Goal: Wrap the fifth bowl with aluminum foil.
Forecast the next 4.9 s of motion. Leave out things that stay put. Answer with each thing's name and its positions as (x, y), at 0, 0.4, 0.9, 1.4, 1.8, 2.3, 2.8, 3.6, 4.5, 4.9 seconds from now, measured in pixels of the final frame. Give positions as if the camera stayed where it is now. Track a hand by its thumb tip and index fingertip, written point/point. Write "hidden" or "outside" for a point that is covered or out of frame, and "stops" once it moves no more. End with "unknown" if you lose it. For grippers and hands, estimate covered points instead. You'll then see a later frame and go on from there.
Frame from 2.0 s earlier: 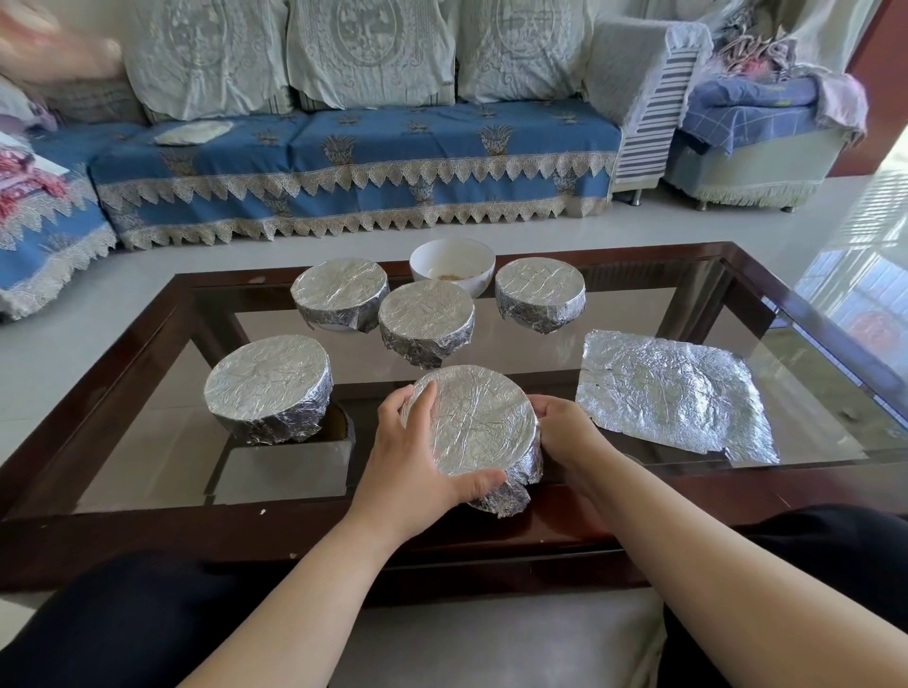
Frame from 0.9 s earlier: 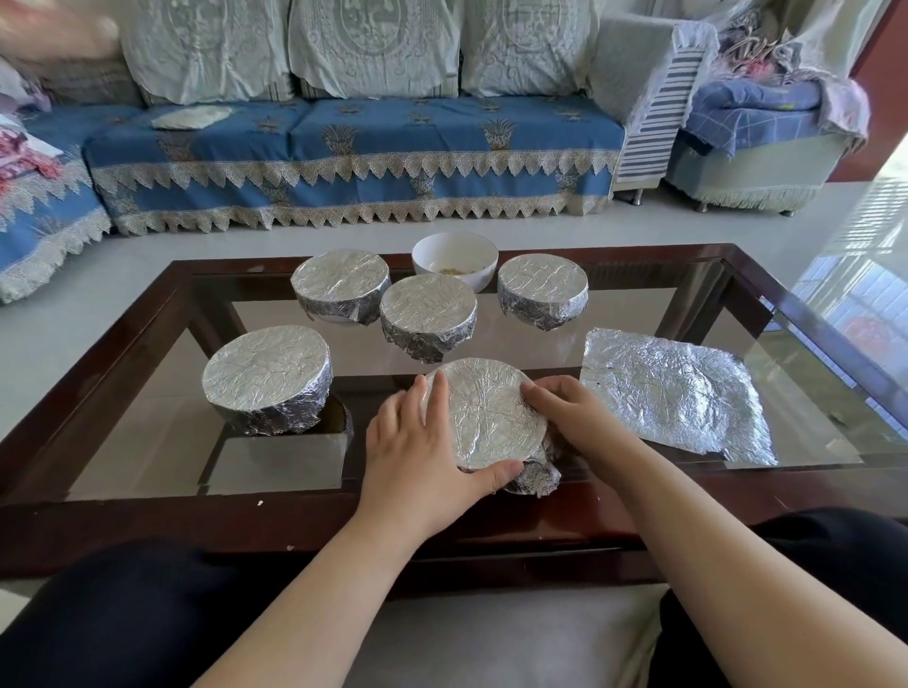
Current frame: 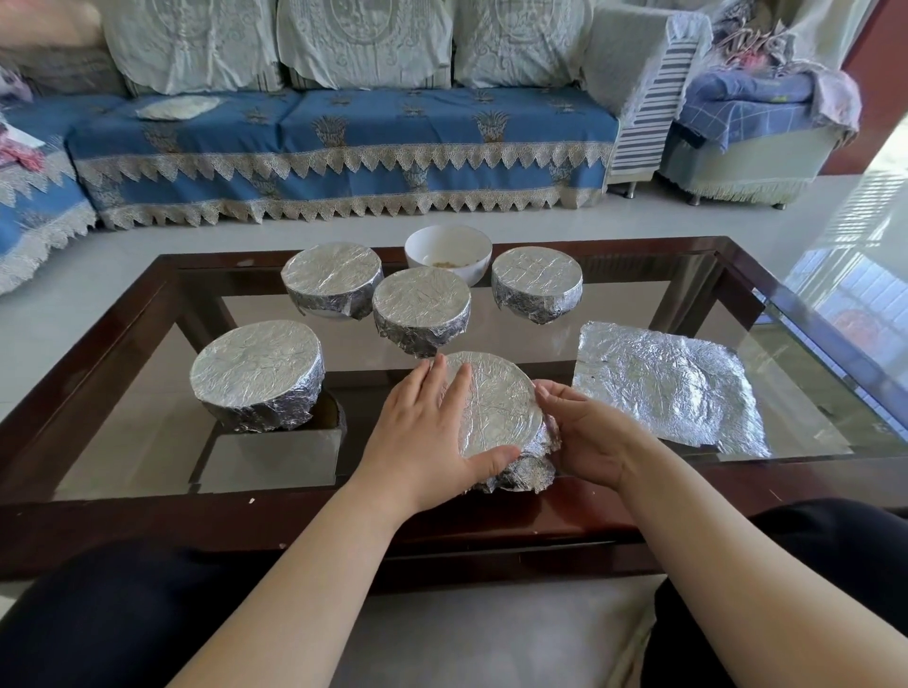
left hand: (514, 449)/(464, 356) (512, 447)/(462, 357) (514, 448)/(461, 353) (516, 442)/(456, 350) (512, 432)/(439, 357) (499, 442)/(428, 356) (499, 440)/(428, 358) stops
right hand: (528, 392)/(525, 394) (528, 390)/(518, 395) (526, 393)/(506, 399) (550, 420)/(523, 394) (509, 385)/(509, 384) (513, 389)/(515, 390) (521, 391)/(508, 399) (525, 390)/(518, 412) (509, 399)/(506, 395) (519, 396)/(523, 393)

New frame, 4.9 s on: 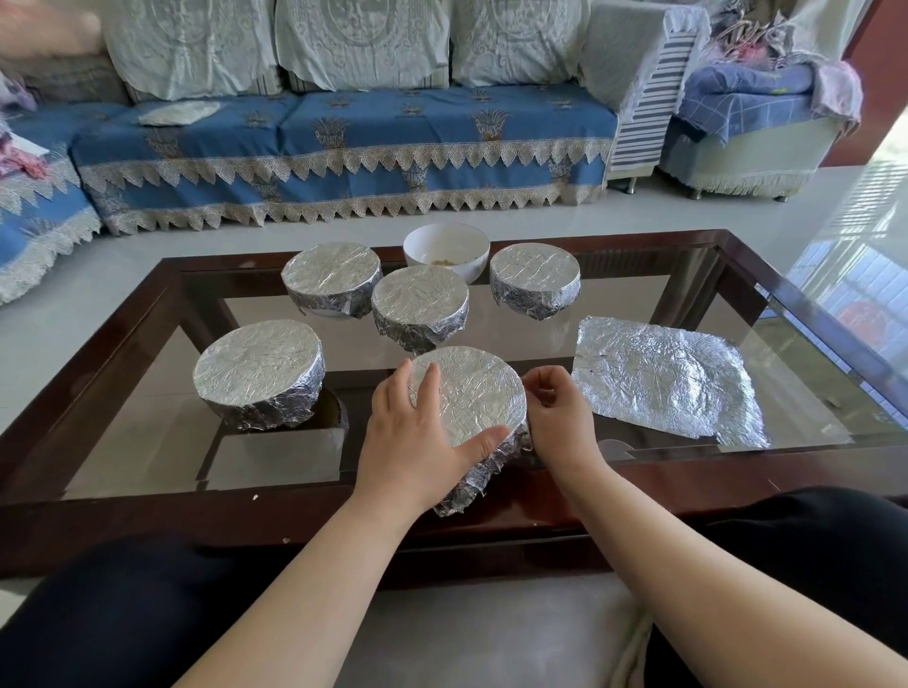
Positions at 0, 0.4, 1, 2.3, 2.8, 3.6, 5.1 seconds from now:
foil-covered bowl: (464, 411) (457, 409) stops
left hand: (501, 430)/(429, 358) (502, 416)/(420, 359) (492, 419)/(409, 360) (493, 416)/(408, 360) (492, 416)/(411, 360) (491, 406)/(407, 358) (474, 442)/(404, 350)
right hand: (517, 390)/(521, 387) (521, 380)/(516, 388) (505, 405)/(490, 387) (509, 383)/(498, 394) (501, 392)/(497, 393) (493, 376)/(492, 403) (501, 387)/(497, 392)

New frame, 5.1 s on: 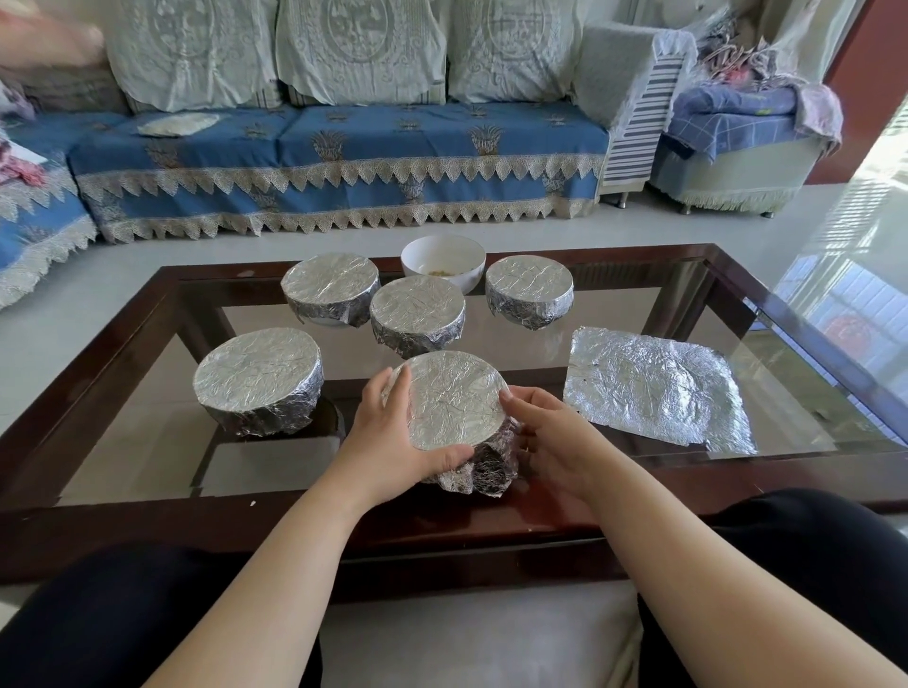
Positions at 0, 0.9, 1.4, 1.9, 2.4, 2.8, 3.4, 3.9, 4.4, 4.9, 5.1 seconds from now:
left hand: (472, 448)/(403, 358) (472, 450)/(406, 356) (480, 454)/(407, 358) (486, 442)/(402, 362) (479, 441)/(423, 350) (493, 465)/(423, 354) (491, 463)/(423, 353) (491, 463)/(425, 354) (491, 461)/(426, 352) (494, 454)/(425, 354) (493, 450)/(425, 355)
right hand: (498, 395)/(493, 400) (503, 390)/(488, 401) (497, 403)/(499, 393) (513, 386)/(497, 397) (498, 385)/(496, 388) (507, 399)/(487, 389) (510, 402)/(498, 409) (504, 391)/(499, 404) (503, 395)/(504, 400) (528, 387)/(502, 403) (520, 389)/(502, 407)

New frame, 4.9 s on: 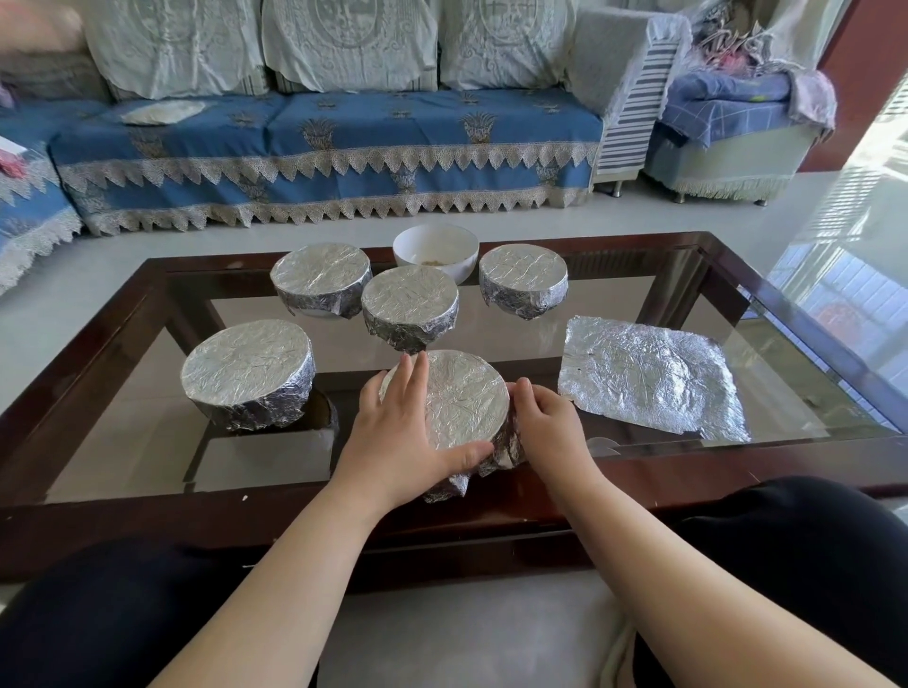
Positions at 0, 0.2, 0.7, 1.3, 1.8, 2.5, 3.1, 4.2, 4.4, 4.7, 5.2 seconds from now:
left hand: (488, 444)/(417, 345) (487, 441)/(418, 346) (488, 424)/(407, 356) (483, 427)/(413, 350) (483, 426)/(414, 350) (483, 424)/(413, 346) (486, 426)/(413, 348) (488, 423)/(404, 352) (471, 428)/(393, 355) (474, 433)/(391, 349) (472, 435)/(393, 351)
right hand: (523, 377)/(497, 393) (514, 379)/(497, 397) (499, 384)/(491, 382) (491, 390)/(489, 390) (496, 386)/(485, 396) (494, 381)/(487, 391) (495, 380)/(494, 384) (489, 377)/(487, 416) (487, 374)/(467, 389) (485, 375)/(471, 398) (489, 390)/(474, 392)

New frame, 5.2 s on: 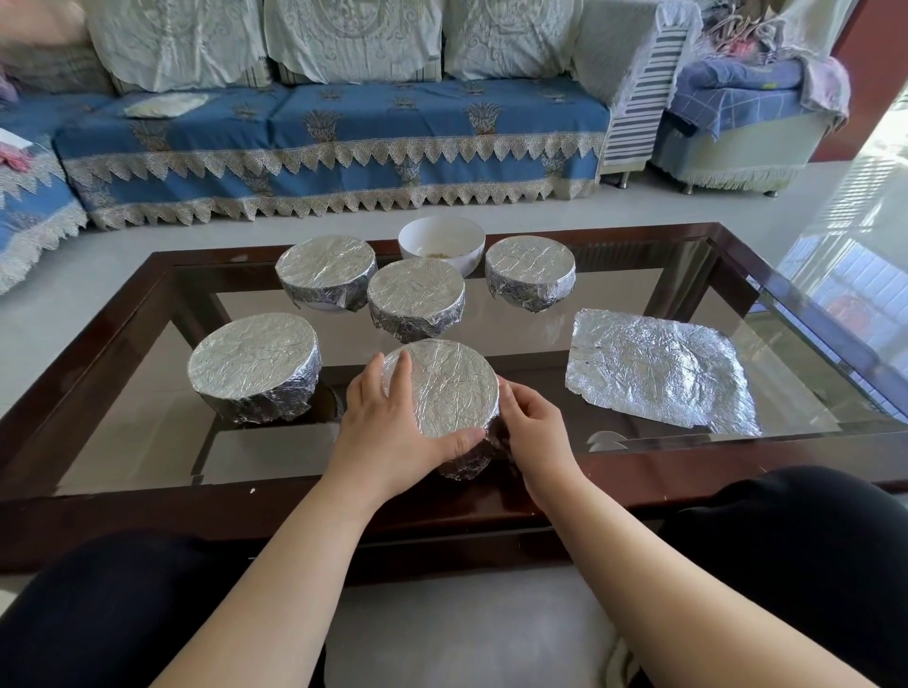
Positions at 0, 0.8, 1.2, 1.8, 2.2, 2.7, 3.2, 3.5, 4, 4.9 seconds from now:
left hand: (480, 429)/(399, 344) (480, 427)/(402, 346) (480, 426)/(402, 346) (484, 424)/(402, 346) (485, 415)/(388, 350) (469, 427)/(384, 334) (472, 434)/(399, 336) (466, 431)/(400, 334) (467, 433)/(405, 336) (484, 421)/(402, 346)
right hand: (496, 383)/(481, 385) (481, 385)/(482, 387) (489, 383)/(490, 386) (501, 406)/(488, 390) (505, 390)/(480, 383) (481, 380)/(483, 391) (485, 387)/(474, 390) (487, 388)/(479, 393) (494, 378)/(493, 407) (511, 406)/(490, 376)

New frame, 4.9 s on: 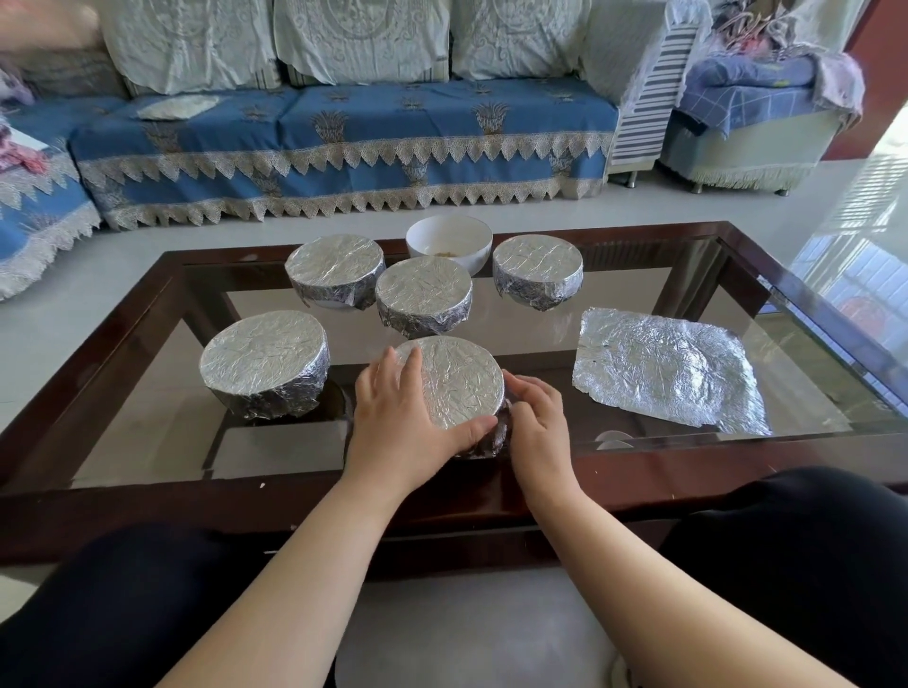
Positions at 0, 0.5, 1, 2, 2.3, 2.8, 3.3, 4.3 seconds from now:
right hand: (517, 404)/(497, 374) (503, 390)/(496, 388) (498, 391)/(480, 396) (501, 379)/(494, 371) (501, 378)/(502, 361) (507, 395)/(503, 387) (501, 400)/(500, 393) (512, 388)/(499, 388)

